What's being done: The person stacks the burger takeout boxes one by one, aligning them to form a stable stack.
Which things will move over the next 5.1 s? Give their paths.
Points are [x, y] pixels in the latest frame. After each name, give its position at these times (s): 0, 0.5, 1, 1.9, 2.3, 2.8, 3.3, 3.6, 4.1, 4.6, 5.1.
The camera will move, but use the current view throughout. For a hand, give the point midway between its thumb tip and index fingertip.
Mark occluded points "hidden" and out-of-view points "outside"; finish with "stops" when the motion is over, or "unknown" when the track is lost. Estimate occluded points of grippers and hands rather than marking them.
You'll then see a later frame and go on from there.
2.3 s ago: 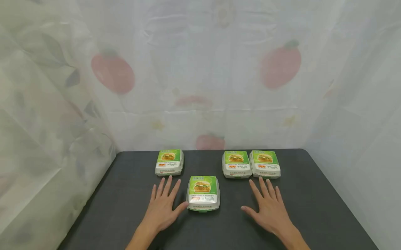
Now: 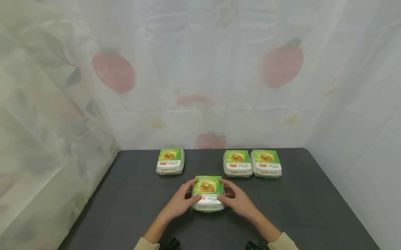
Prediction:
green and white burger box: [208, 193] [218, 193] [225, 198] [227, 200] [230, 201] stops
green and white burger box: [170, 161] [170, 161] [170, 161] [170, 161] [170, 161] [170, 161] [170, 161] [170, 161] [171, 161] [172, 160] [179, 158]
left hand: [195, 188] [206, 188] [213, 194] [211, 194] [199, 187] [179, 171] [169, 162] [166, 160] [166, 161] [167, 161] [174, 160]
right hand: [214, 188] [225, 188] [232, 193] stops

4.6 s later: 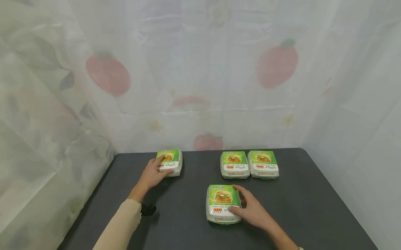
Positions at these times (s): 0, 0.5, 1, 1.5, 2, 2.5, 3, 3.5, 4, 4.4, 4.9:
green and white burger box: [169, 162] [175, 161] [186, 162] [195, 167] [205, 173] [212, 181] [214, 181] [218, 182] [222, 187] [225, 192] [225, 192]
left hand: [163, 163] [170, 162] [179, 163] [188, 169] [198, 176] [206, 183] [207, 184] [211, 185] [211, 191] [211, 195] [211, 189]
right hand: [227, 197] [227, 196] [226, 197] [226, 197] [227, 196] [226, 196] [224, 190] [225, 186] [230, 187] [232, 191] [235, 189]

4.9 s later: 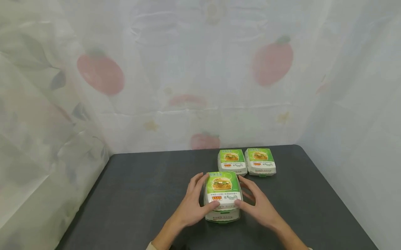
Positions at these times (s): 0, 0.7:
right hand: [233, 188] [249, 172]

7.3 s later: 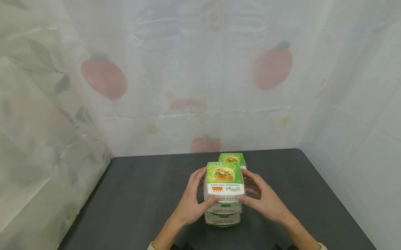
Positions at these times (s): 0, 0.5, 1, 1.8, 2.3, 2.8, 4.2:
right hand: [237, 183] [245, 173] [244, 163] [239, 162] stops

